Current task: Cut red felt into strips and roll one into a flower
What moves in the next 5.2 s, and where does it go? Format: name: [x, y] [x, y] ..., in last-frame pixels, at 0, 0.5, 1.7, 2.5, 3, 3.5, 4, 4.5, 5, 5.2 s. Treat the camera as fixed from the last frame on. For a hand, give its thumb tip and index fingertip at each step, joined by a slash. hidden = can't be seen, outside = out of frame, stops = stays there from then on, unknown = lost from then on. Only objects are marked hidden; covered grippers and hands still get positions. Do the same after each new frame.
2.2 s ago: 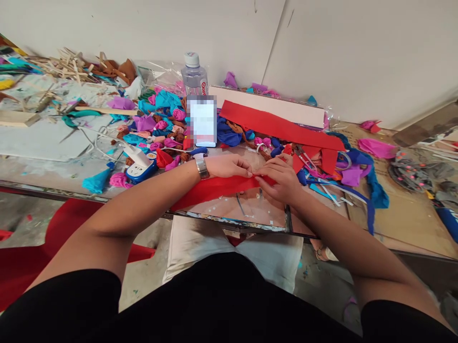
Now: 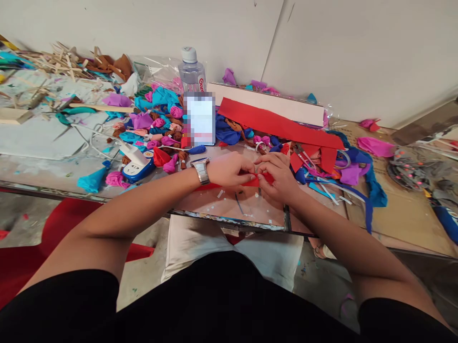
red felt strip: [250, 183] [240, 184] [224, 185] [224, 186] [226, 185] [225, 183] [251, 180] [248, 180] [252, 180] [252, 177]
left hand: [253, 178]/[247, 182] [251, 177]/[243, 181] [246, 174]/[245, 180] [243, 177]/[248, 182] [253, 174]/[248, 179] [254, 174]/[247, 179] [254, 176]/[249, 179] [254, 173]/[251, 176] [255, 177]/[245, 179] [254, 178]/[245, 179]

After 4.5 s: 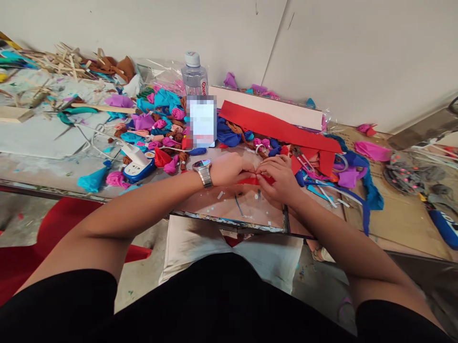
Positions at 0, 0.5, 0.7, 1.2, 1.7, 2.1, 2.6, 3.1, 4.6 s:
red felt strip: [248, 181] [252, 181] [252, 178] [253, 179] [243, 183] [243, 180] [233, 186] [226, 187] [252, 179]
left hand: [254, 175]/[250, 178] [255, 179]/[245, 181] [254, 179]/[245, 180] [250, 179]/[242, 182] [246, 177]/[244, 183] [241, 177]/[242, 182] [248, 179]/[244, 185] [249, 181]/[248, 186] [251, 175]/[246, 177]

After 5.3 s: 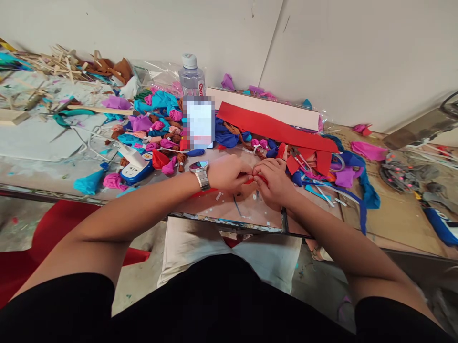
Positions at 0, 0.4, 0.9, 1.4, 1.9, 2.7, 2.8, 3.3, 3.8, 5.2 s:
red felt strip: [250, 180] [261, 178] [250, 177] [261, 175] [261, 177] [251, 178] stops
left hand: [250, 178]/[243, 181] [252, 179]/[245, 181] [250, 179]/[244, 181] [252, 179]/[244, 182] [254, 179]/[245, 183] [251, 179]/[244, 183] [251, 179]/[244, 184] [238, 176]/[241, 182] [238, 177]/[238, 180] [243, 183]/[243, 184]

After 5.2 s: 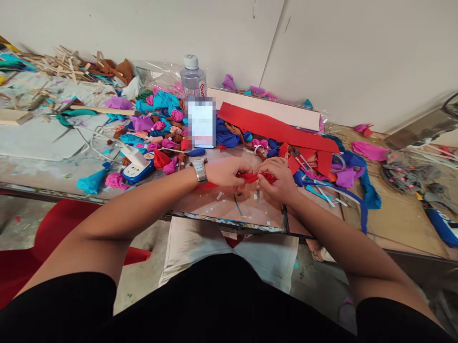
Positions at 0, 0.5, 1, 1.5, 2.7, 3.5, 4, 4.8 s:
red felt strip: [250, 177] [254, 170] [256, 164] [255, 129] [245, 135] [245, 130] [241, 134] [237, 144]
left hand: [243, 183]/[244, 184] [245, 175]/[253, 167] [252, 173]/[252, 165] [208, 102]/[243, 116] [249, 140]/[241, 142] [238, 130]/[233, 124] [247, 143]/[245, 123] [253, 156]/[256, 140]
right hand: [259, 175]/[259, 177] [267, 168]/[268, 171] [278, 161]/[276, 166] [298, 149]/[291, 152] unknown

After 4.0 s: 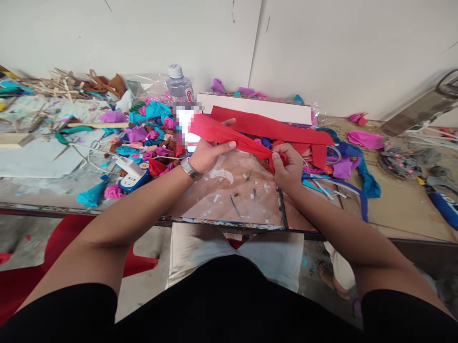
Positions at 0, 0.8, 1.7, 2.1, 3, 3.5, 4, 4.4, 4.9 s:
red felt strip: [230, 136] [228, 146] [244, 171] [220, 196] [218, 199] [217, 192] [218, 193] [217, 194] [212, 197]
left hand: [236, 144]/[234, 125] [244, 156]/[247, 141] [241, 169]/[242, 168] [244, 188]/[240, 192] [248, 184]/[245, 190] [246, 187]/[245, 189] [247, 180]/[245, 185] [247, 178]/[242, 184] [247, 178]/[239, 183]
right hand: [273, 154]/[272, 157] [269, 158]/[269, 161] [253, 170]/[256, 172] [248, 181]/[250, 182] [247, 178]/[247, 178] [247, 178]/[244, 178] [248, 177]/[246, 178] stops

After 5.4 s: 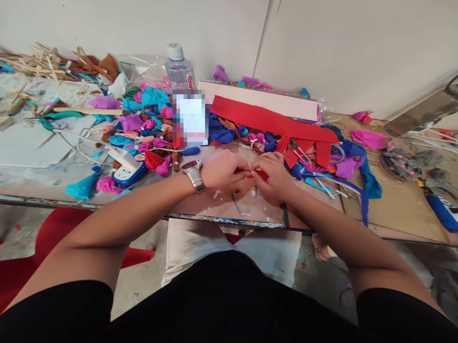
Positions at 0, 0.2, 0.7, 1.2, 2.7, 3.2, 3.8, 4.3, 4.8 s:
red felt strip: [259, 174] [256, 174] [259, 175] [255, 176] [220, 185] [216, 185] [211, 185] [263, 172] [263, 173]

